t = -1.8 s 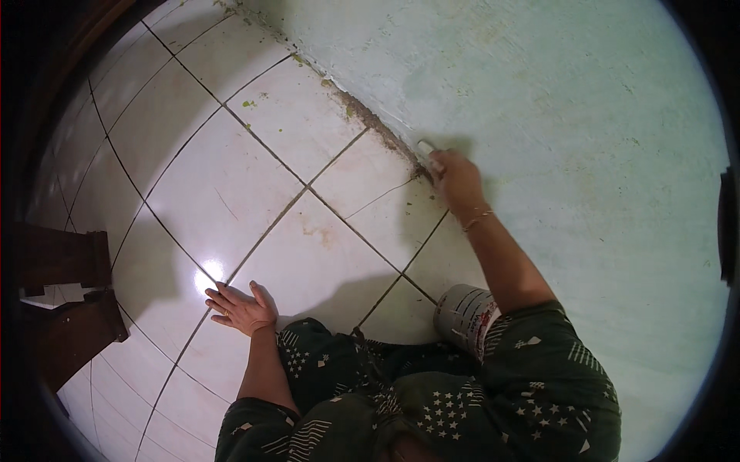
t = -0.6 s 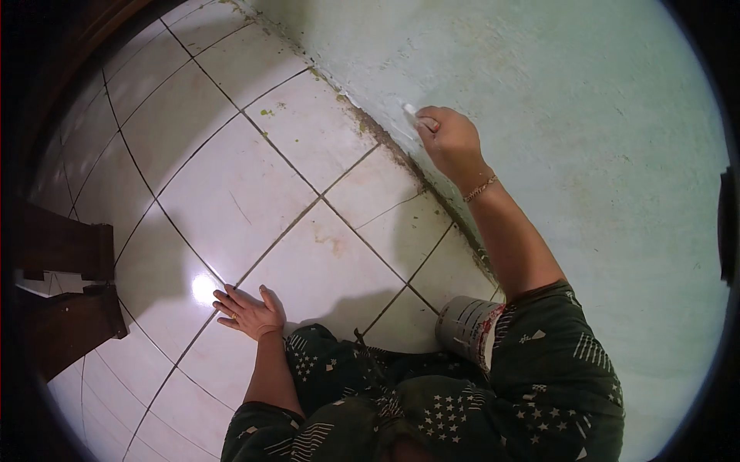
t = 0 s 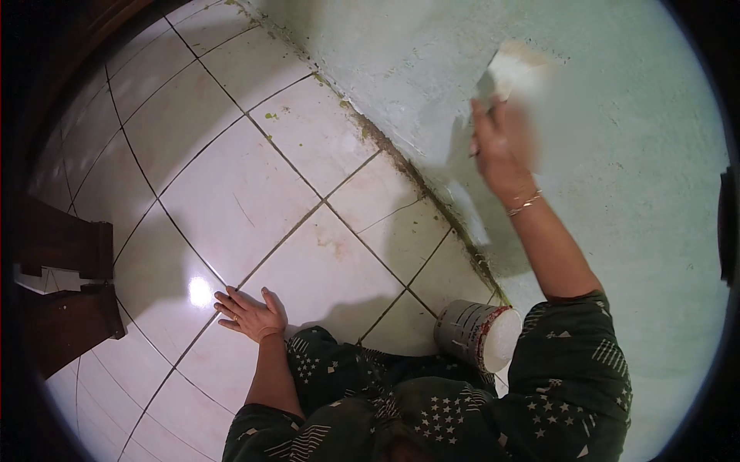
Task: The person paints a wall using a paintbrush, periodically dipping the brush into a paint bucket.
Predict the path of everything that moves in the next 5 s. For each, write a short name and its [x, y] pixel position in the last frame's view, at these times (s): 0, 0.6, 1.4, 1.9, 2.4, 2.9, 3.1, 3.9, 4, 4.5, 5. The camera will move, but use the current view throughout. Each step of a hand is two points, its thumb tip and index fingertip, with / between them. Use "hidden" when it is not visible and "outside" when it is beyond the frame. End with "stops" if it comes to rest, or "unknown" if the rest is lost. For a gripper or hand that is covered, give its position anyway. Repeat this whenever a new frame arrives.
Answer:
white paintbrush: [512, 76] [396, 98] [428, 100] [420, 35] [455, 11] [349, 110] [391, 63] [410, 100] [392, 121] [456, 43] [487, 71]
right hand: [481, 134]/[480, 102] [399, 108]/[396, 101] [383, 137]/[390, 130] [418, 38]/[417, 28] [397, 53]/[408, 42] [355, 123]/[354, 122] [395, 68]/[391, 60] [375, 143]/[381, 135] [366, 153]/[368, 148] [455, 51]/[455, 37] [454, 114]/[451, 87]

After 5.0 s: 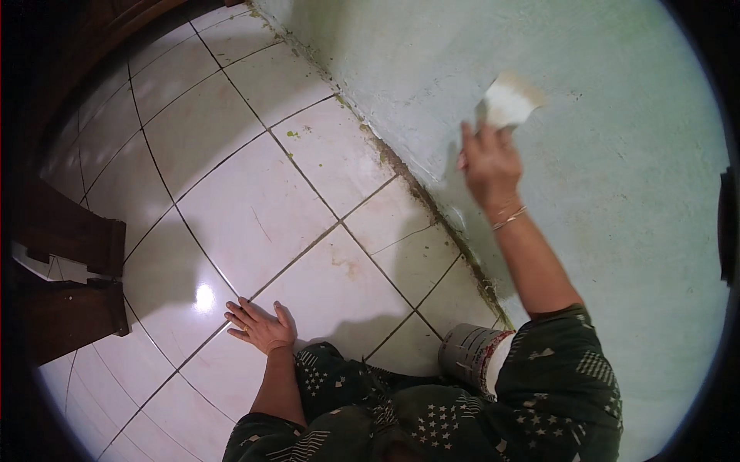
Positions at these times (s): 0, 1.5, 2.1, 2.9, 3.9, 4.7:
white paintbrush: [505, 106] [403, 127] [478, 90] [428, 199] [447, 216] [542, 129]
right hand: [473, 146]/[471, 121] [372, 157]/[371, 147] [481, 98]/[485, 84] [413, 217]/[412, 212] [447, 228]/[448, 224] [498, 149]/[500, 143]

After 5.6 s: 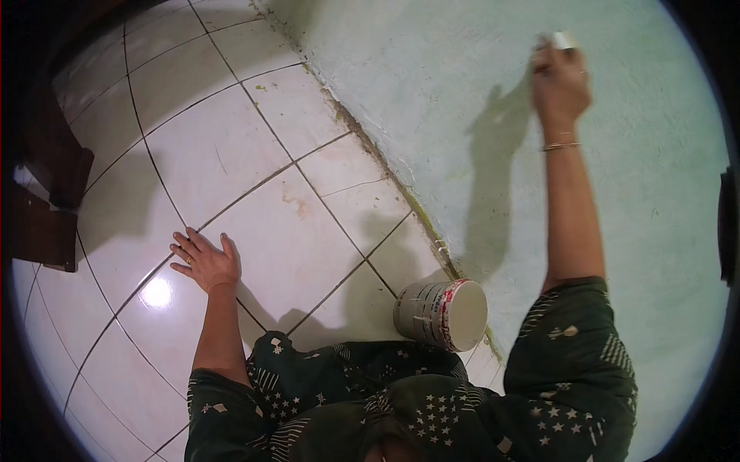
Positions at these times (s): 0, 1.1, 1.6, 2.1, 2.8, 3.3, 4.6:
white paintbrush: [561, 44] [461, 30] [394, 85] outside [490, 63] [479, 61] [383, 132]
right hand: [539, 57]/[540, 44] [419, 52]/[429, 51] [395, 76]/[402, 76] outside [503, 56]/[502, 58] [437, 84]/[444, 83] [384, 133]/[384, 133]

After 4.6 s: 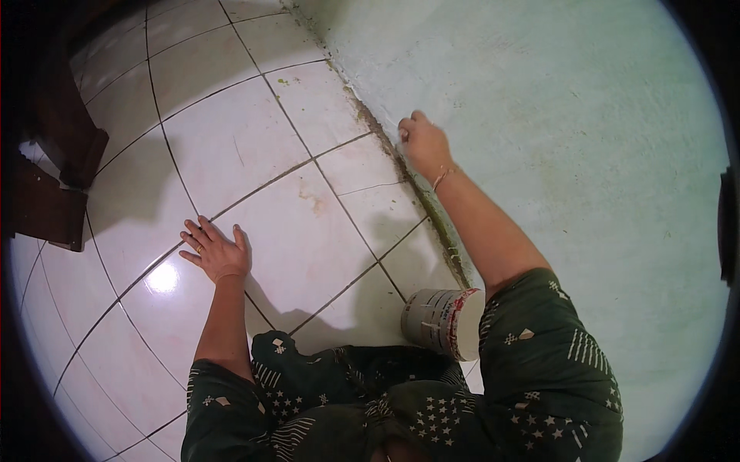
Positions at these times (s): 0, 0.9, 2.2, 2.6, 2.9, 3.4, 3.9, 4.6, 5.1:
white paintbrush: [404, 134] [536, 330] [540, 371] [568, 361] [573, 359] [588, 344] [529, 252] [578, 251] [514, 248]
white paint bucket with red print: [444, 323] [444, 323] [446, 313] [452, 342] stops
left hand: [233, 230]/[198, 218] [234, 242]/[204, 221] [445, 253]/[424, 272] [448, 301]/[426, 316] [444, 304]/[418, 316] [381, 307]/[353, 293] [337, 360]/[331, 305] [329, 366]/[329, 308] [329, 366]/[328, 308]
right hand: [405, 135]/[405, 135] [545, 351]/[550, 346] [546, 376]/[547, 373] [583, 385]/[577, 372] [583, 392]/[579, 377] [588, 378]/[581, 363] [520, 271]/[514, 272] [559, 267]/[549, 263] [514, 255]/[502, 259]

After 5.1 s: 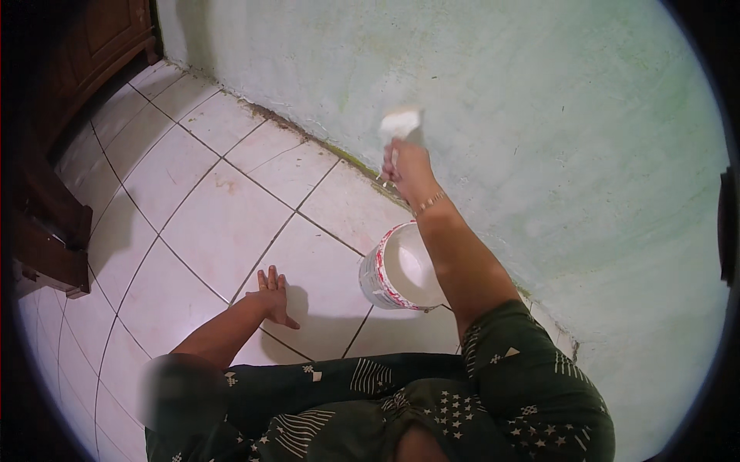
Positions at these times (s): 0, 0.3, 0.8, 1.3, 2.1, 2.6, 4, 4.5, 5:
white paintbrush: [399, 127] [429, 140] [410, 262] [419, 254] [441, 265] [440, 275] [490, 135] [434, 159] [425, 118]
right hand: [404, 133]/[395, 144] [455, 175]/[457, 173] [429, 264]/[427, 263] [453, 265]/[447, 259] [467, 291]/[463, 276] [464, 298]/[466, 286] [513, 161]/[511, 158] [451, 160]/[452, 162] [408, 168]/[410, 172]

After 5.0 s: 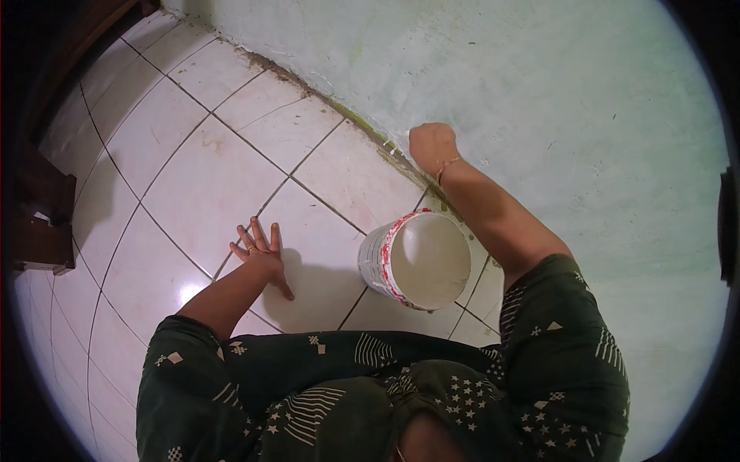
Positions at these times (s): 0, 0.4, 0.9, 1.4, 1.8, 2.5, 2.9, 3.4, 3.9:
white paintbrush: [447, 88] [442, 39] [415, 71] [409, 8] [490, 28] [414, 72] [410, 69] [428, 57] [379, 49]
right hand: [417, 141]/[419, 144] [457, 60]/[460, 62] [437, 63]/[441, 66] [438, 39]/[435, 24] [509, 88]/[507, 76] [430, 75]/[425, 63] [417, 60]/[413, 42] [429, 34]/[432, 26] [391, 23]/[396, 21]

